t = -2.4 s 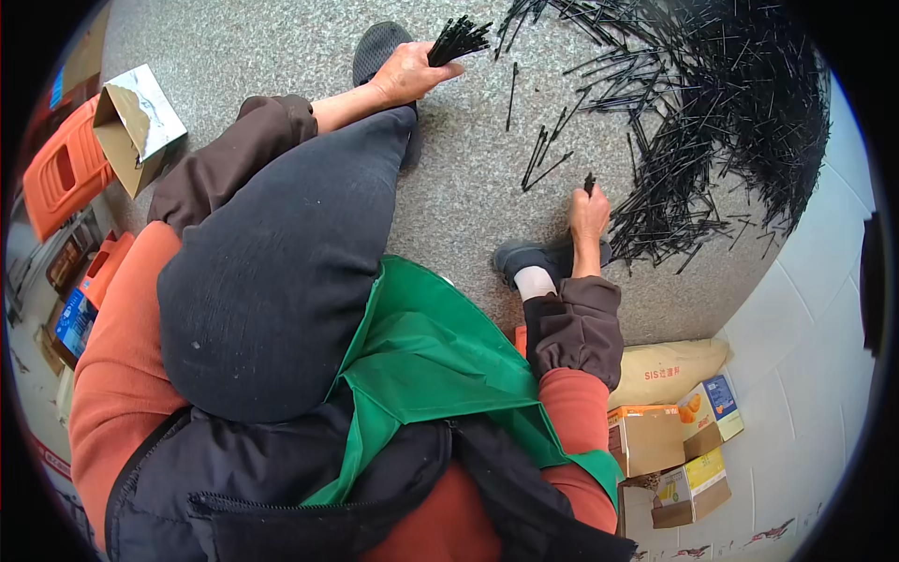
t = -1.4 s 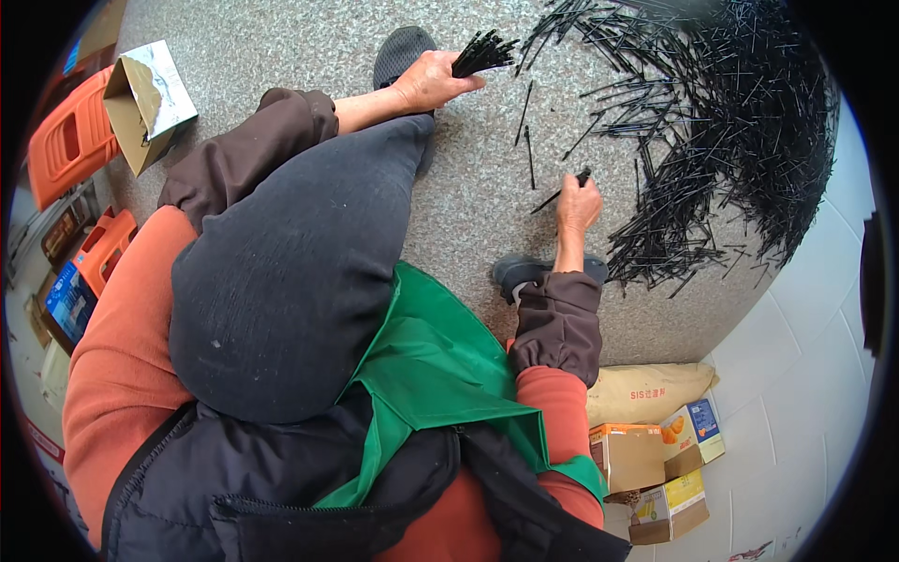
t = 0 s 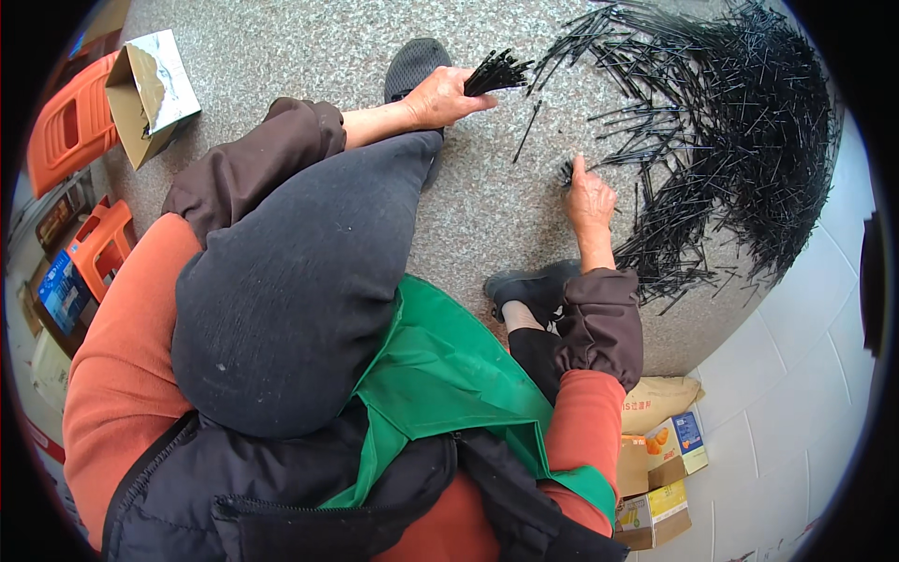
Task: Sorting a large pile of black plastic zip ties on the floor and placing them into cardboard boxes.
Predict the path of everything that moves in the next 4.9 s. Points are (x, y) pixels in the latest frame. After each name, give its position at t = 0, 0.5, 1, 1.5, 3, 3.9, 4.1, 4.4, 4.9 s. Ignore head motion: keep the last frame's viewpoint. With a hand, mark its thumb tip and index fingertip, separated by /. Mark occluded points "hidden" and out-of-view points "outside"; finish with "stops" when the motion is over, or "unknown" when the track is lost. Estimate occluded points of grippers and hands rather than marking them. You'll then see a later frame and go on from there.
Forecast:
small bunch of black zip ties: (569, 174) (522, 129) (650, 177) (585, 215) (602, 198) (605, 159) (573, 140) (578, 155) (572, 190)
right hand: (580, 181)/(579, 174) (515, 129)/(531, 130) (635, 164)/(656, 176) (572, 189)/(569, 198) (587, 182)/(589, 187) (588, 155)/(588, 161) (569, 145)/(582, 135) (561, 153)/(567, 162) (565, 190)/(574, 190)

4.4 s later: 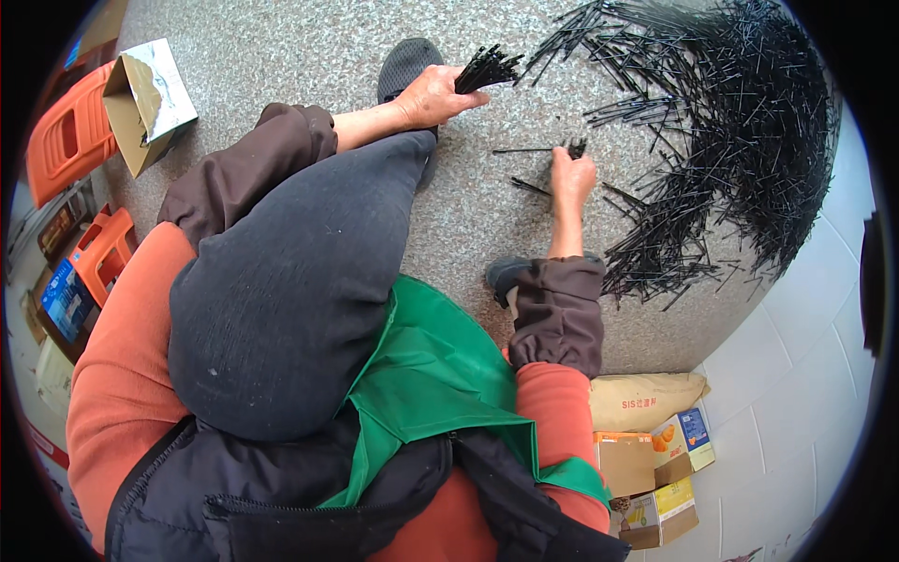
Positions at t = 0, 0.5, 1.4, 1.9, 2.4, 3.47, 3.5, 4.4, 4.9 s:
small bunch of black zip ties: (576, 150) (570, 186) (586, 204) (490, 199) (641, 111) (558, 170) (564, 176) (568, 149) (510, 153)
right hand: (558, 149)/(565, 158) (563, 186)/(573, 186) (568, 196)/(574, 197) (493, 209)/(497, 196) (624, 99)/(640, 125) (544, 167)/(550, 176) (547, 171)/(550, 177) (552, 146)/(561, 153) (500, 160)/(514, 159)

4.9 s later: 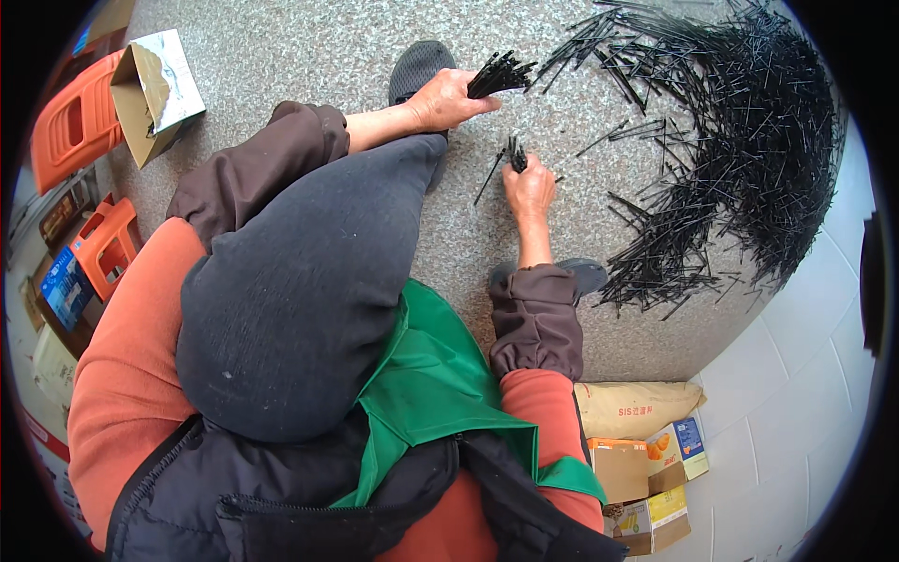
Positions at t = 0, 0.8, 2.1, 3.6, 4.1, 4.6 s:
large bundle of black zip ties: (496, 77) (496, 75) (494, 77) (508, 95) (401, 17) (144, 94)
small bunch of black zip ties: (517, 159) (522, 208) (612, 161) hidden hidden hidden
left hand: (499, 106)/(484, 100) (502, 105)/(485, 100) (500, 104)/(482, 102) (531, 109)/(530, 114) (419, 45)/(426, 46) (158, 79)/(161, 81)
right hand: (507, 165)/(520, 165) (530, 215)/(530, 205) (598, 155)/(605, 166) (528, 85)/(522, 88) (475, 50)/(478, 45) (502, 130)/(503, 132)

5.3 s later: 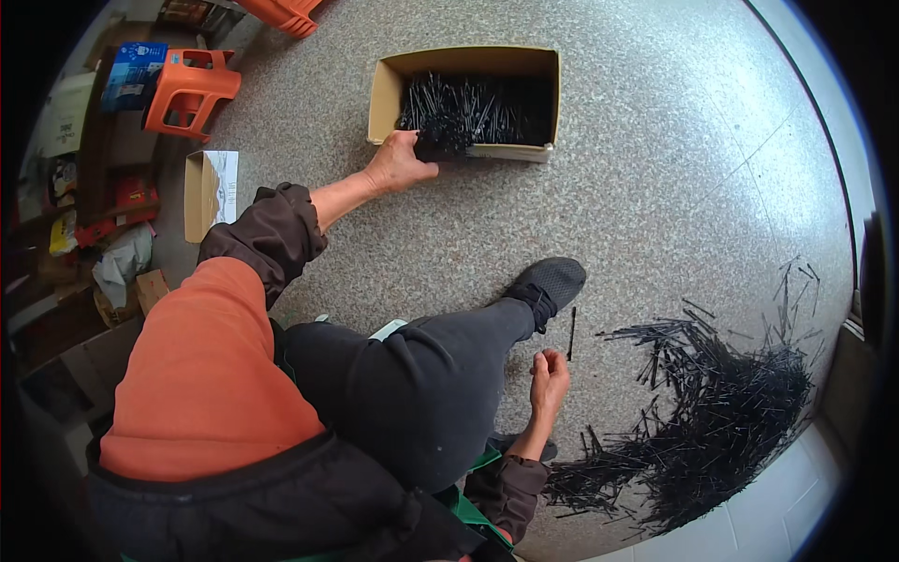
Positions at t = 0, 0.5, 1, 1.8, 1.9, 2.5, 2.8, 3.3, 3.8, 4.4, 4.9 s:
large bundle of black zip ties: (441, 135) (475, 198) (449, 174) (544, 172) (547, 174) hidden hidden hidden hidden hidden hidden
open white cardboard box: (466, 104) (530, 168) (538, 158) (552, 182) stops
small bunch of black zip ties: hidden hidden hidden hidden hidden hidden hidden hidden (607, 356) (602, 393) (594, 384)
left hand: (433, 167)/(427, 153) (463, 218)/(484, 194) (426, 186)/(430, 172) (517, 165)/(529, 162) (523, 169)/(534, 167) (528, 229)/(565, 177) (538, 232)/(576, 180) (552, 206)/(583, 153) (553, 299)/(599, 285) (533, 331)/(552, 332) (541, 324)/(553, 328)
right hand: (539, 357)/(542, 355) (568, 302)/(588, 289) (586, 231)/(609, 222) (561, 362)/(560, 356) (560, 362)/(558, 356) (557, 336)/(573, 332) (551, 328)/(560, 328) (608, 367)/(609, 369) (604, 358)/(605, 365) (597, 379)/(591, 386) (584, 374)/(578, 381)

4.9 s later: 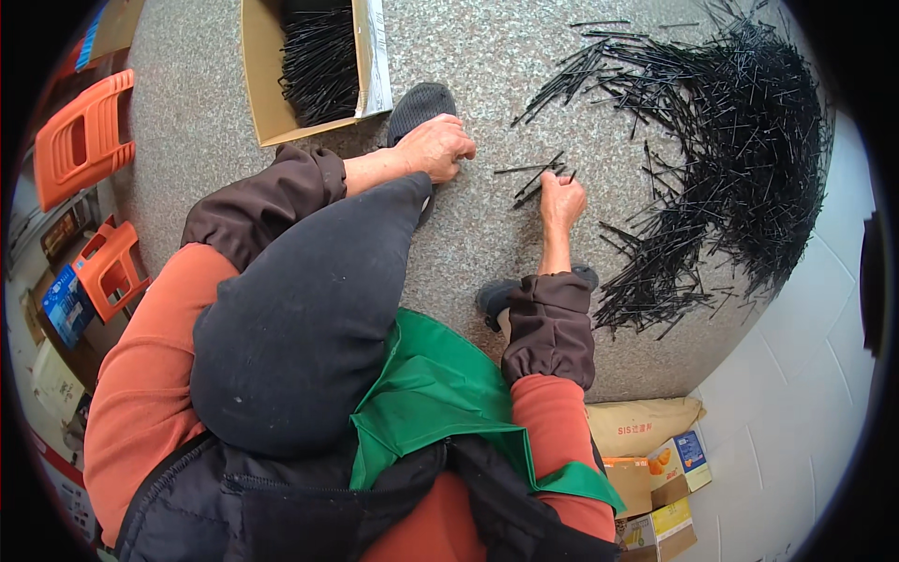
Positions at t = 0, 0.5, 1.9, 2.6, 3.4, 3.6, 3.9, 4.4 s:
small bunch of black zip ties: (570, 178) (561, 170) (570, 156) (577, 238) (588, 204) (583, 193) (589, 201) (584, 221)
right hand: (551, 175)/(554, 188) (541, 160)/(548, 175) (554, 147)/(553, 160) (565, 218)/(563, 230) (576, 194)/(571, 204) (565, 183)/(569, 196) (576, 184)/(570, 201) (597, 203)/(589, 212)

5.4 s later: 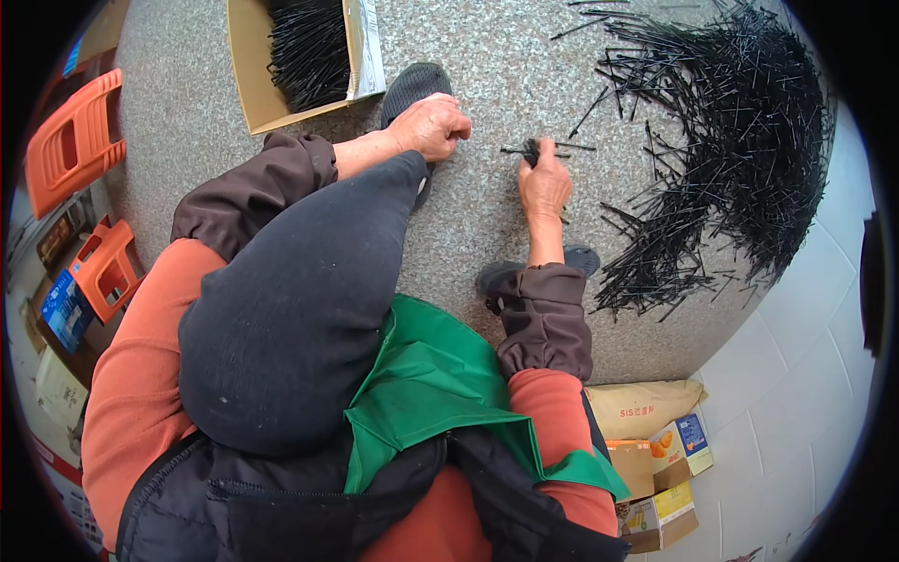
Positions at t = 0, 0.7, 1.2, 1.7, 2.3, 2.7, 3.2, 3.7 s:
small bunch of black zip ties: (532, 153) (571, 179) (589, 212) (603, 207) (597, 175) (583, 144) (594, 170) (537, 178)
right hand: (530, 157)/(545, 152) (568, 183)/(577, 184) (580, 203)/(572, 212) (608, 225)/(618, 214) (579, 175)/(586, 182) (570, 136)/(576, 149) (586, 162)/(590, 169) (548, 175)/(544, 156)

